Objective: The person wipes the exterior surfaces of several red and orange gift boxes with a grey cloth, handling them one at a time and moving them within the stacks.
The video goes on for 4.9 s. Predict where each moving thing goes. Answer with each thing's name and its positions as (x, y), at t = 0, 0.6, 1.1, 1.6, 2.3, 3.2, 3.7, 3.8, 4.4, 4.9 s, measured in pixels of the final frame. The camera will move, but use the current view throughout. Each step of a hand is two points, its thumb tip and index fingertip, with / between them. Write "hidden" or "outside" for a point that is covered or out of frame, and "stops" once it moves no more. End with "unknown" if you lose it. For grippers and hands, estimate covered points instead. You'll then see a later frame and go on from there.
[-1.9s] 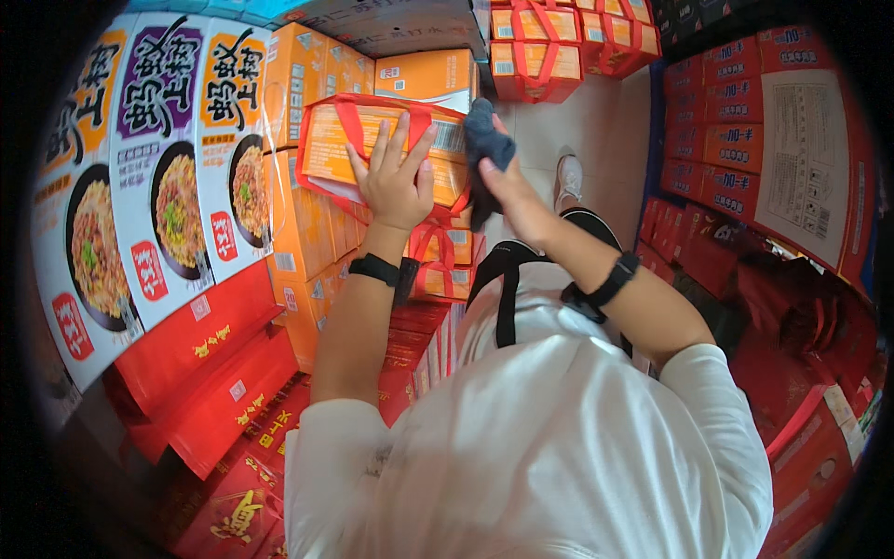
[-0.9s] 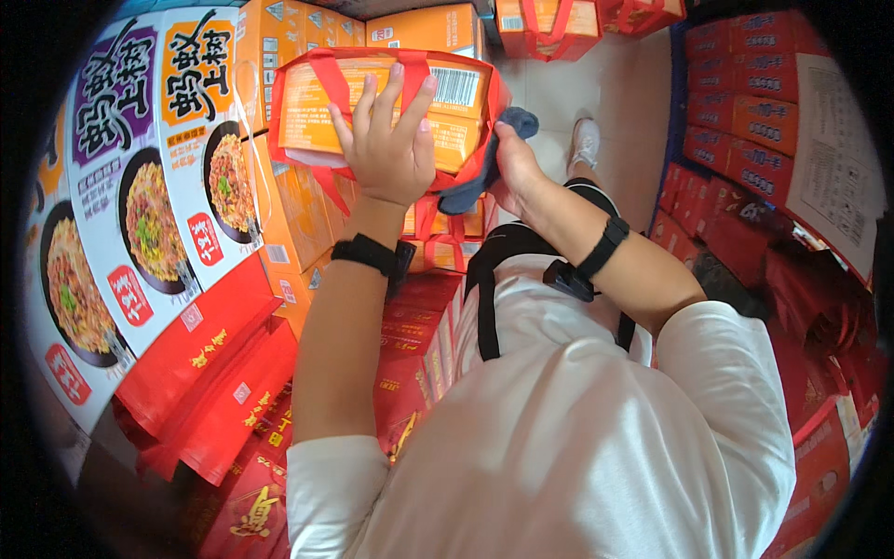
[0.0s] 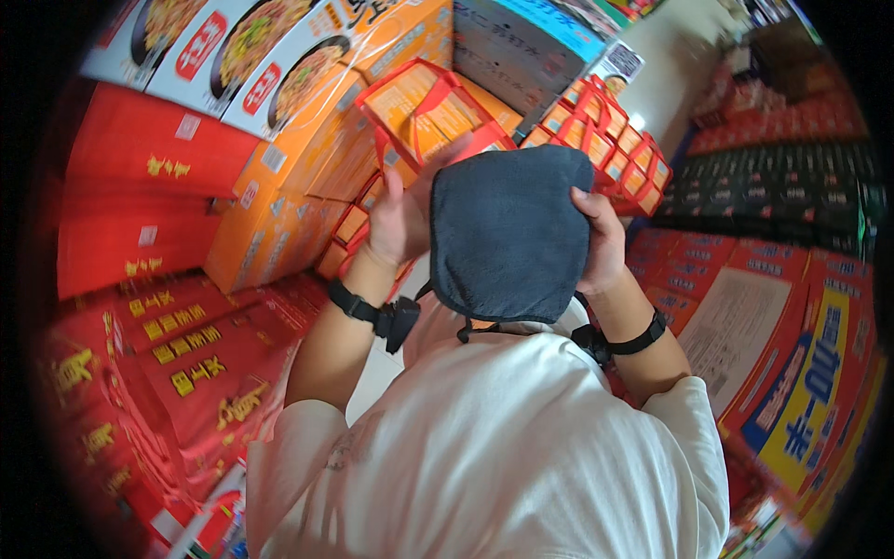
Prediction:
grey cloth: (508, 233) (396, 313) (441, 182) (430, 205) (409, 167) (378, 127) (389, 148) (392, 165) (389, 147) (382, 165)
orange gift box in red bag: (430, 119) (427, 156) (427, 143) (426, 140) (425, 139) (420, 120) (423, 117) (414, 119) (431, 125) (435, 141)
left hand: (395, 170)/(465, 150) (382, 341)/(382, 313) (463, 190)/(436, 183) (440, 191)/(447, 186) (419, 172)/(431, 163) (382, 142)/(412, 127) (400, 148)/(423, 139) (404, 159)/(426, 151) (385, 149)/(424, 135) (386, 174)/(405, 161)
right hand: (571, 187)/(524, 183) (459, 137)/(448, 113) (452, 152)/(435, 120) (452, 160)/(432, 127) (448, 159)/(425, 128) (453, 163)/(432, 129) (459, 167)/(440, 135) (455, 169)/(435, 136) (456, 159)/(434, 124) (447, 210)/(418, 160)

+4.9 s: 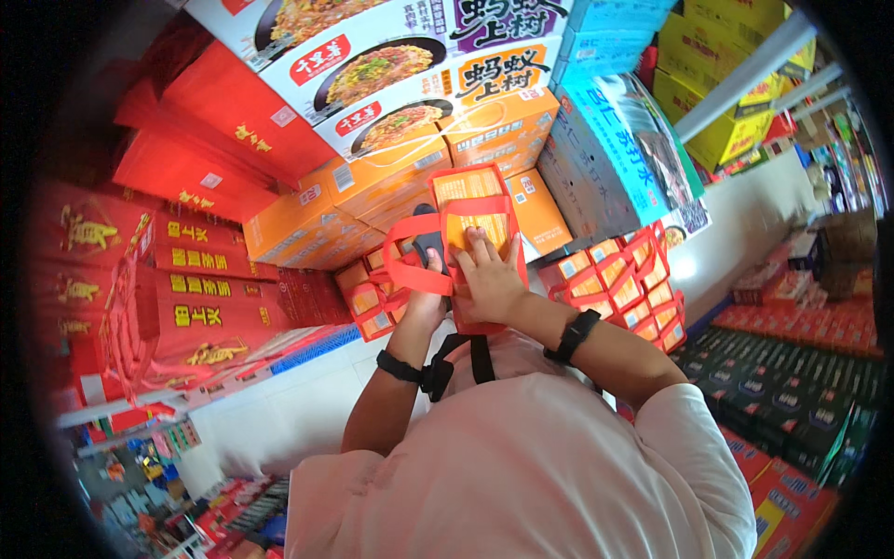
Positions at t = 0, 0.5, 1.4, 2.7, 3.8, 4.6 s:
grey cloth: (427, 238) (432, 253) (395, 284) (429, 237) (389, 243) (427, 283)
orange gift box in red bag: (478, 245) (477, 238) (474, 235) (494, 243) (480, 247) (495, 229)
left hand: (426, 249)/(448, 242) (451, 277)/(454, 259) (381, 274)/(389, 264) (431, 248)/(439, 252) (385, 265)/(407, 254) (416, 282)/(432, 276)
right hand: (460, 304)/(458, 249) (444, 305)/(460, 268) (447, 222)/(475, 228) (454, 253)/(446, 225) (455, 263)/(453, 237) (508, 199)/(514, 209)

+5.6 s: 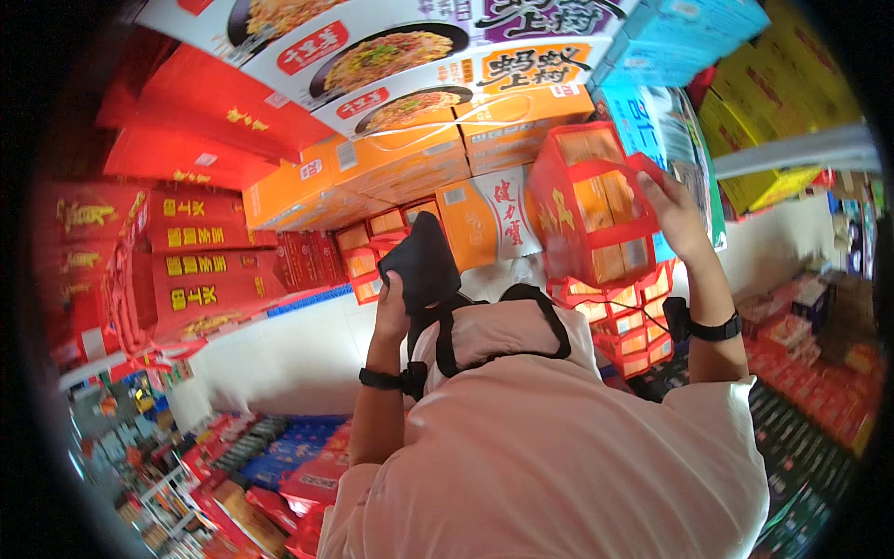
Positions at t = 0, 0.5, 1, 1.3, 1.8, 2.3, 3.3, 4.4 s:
grey cloth: (422, 266) (419, 291) (529, 415) (565, 405) (587, 430) (553, 431) (580, 453) (541, 393)
orange gift box in red bag: (587, 292) (587, 292) (587, 292) (587, 292) (587, 292) (579, 281) (580, 299) (441, 349)
left hand: (389, 267)/(410, 258) (408, 263)/(418, 269) (524, 409)/(528, 395) (543, 353)/(543, 354) (544, 281)/(529, 278) (554, 279)/(550, 276) (556, 278)/(553, 283) (422, 320)/(417, 318)
right hand: (644, 176)/(642, 184) (549, 395)/(573, 369) (513, 427)/(542, 402) (563, 425)/(571, 418) (582, 441)/(582, 447) (549, 441)/(550, 442) (568, 462)/(573, 461) (539, 413)/(547, 415)

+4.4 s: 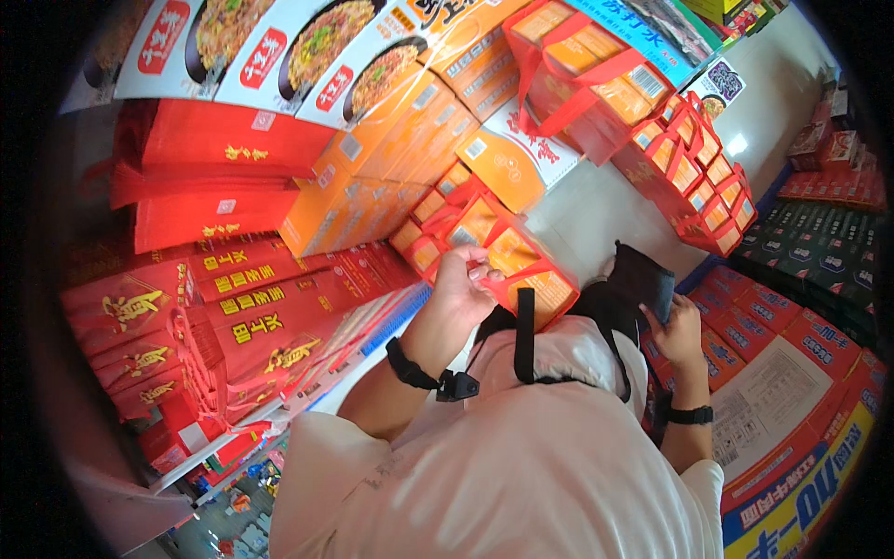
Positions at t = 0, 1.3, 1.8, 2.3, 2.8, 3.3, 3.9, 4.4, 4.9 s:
grey cloth: (640, 284) (664, 197) (642, 181) (561, 134) (510, 210) (542, 232) (566, 145) (517, 146) (566, 141)
orange gift box in red bag: (506, 263) (551, 181) (476, 140) (380, 121) (380, 121) (380, 121) (380, 121) (466, 144) (462, 146)
left hand: (479, 248)/(473, 248) (488, 239)/(474, 252) (423, 132)/(437, 140) (285, 115)/(302, 103) (246, 119)/(266, 102) (375, 40)/(375, 42) (354, 158)/(356, 154) (515, 197)/(460, 165) (456, 179)/(422, 152)
right hand: (647, 308)/(657, 307) (675, 213)/(680, 206) (653, 198)/(660, 195) (594, 153)/(580, 125) (498, 246)/(452, 213) (484, 240)/(482, 233) (572, 144)/(539, 117) (529, 167)/(501, 134) (577, 146)/(570, 134)

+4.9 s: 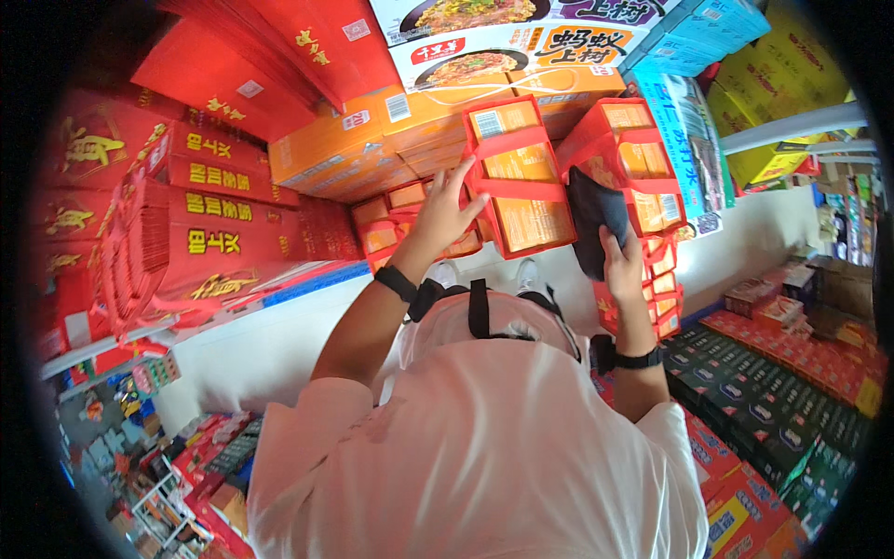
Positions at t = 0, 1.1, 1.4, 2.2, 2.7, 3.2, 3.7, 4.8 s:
grey cloth: (598, 221) (535, 212) (517, 166) (536, 207) (543, 197) (521, 112) (541, 167) (568, 263)
left hand: (487, 197)/(472, 156) (549, 158)/(570, 126) (476, 203)/(459, 169) (491, 227)/(498, 207) (501, 185)/(508, 201) (523, 219)/(493, 191) (512, 219)/(503, 231) (535, 208)/(557, 189)
right hand: (605, 230)/(603, 217) (527, 252)/(498, 220) (520, 204)/(500, 164) (542, 254)/(521, 208) (547, 236)/(535, 188) (526, 133)/(519, 101) (540, 203)/(536, 164) (575, 254)/(572, 233)

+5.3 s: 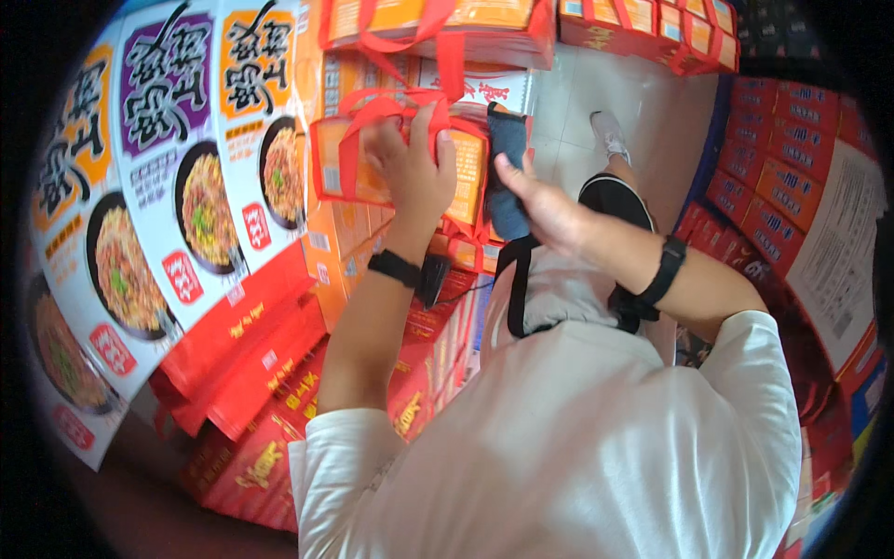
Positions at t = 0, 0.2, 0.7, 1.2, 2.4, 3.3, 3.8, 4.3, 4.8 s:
grey cloth: (508, 170) (507, 152) (537, 128) (494, 193) (503, 125) (515, 113) (425, 165) (482, 91) (374, 181)
orange gift box in red bag: (401, 165) (412, 163) (424, 167) (414, 162) (402, 178) (420, 176) (414, 180) (426, 181) (419, 196)
left hand: (445, 136)/(430, 105) (439, 138)/(422, 108) (436, 148)/(417, 119) (438, 134)/(421, 108) (402, 164)/(380, 159) (395, 193)/(385, 196) (403, 215)/(387, 209) (405, 223)/(378, 217) (416, 240)/(393, 228)
right hand: (496, 150)/(492, 138) (496, 133)/(506, 124) (530, 126)/(518, 127) (491, 178)/(477, 173) (485, 157)/(476, 130) (492, 114)/(503, 107) (438, 220)/(397, 202) (462, 114)/(454, 101) (404, 224)/(361, 216)

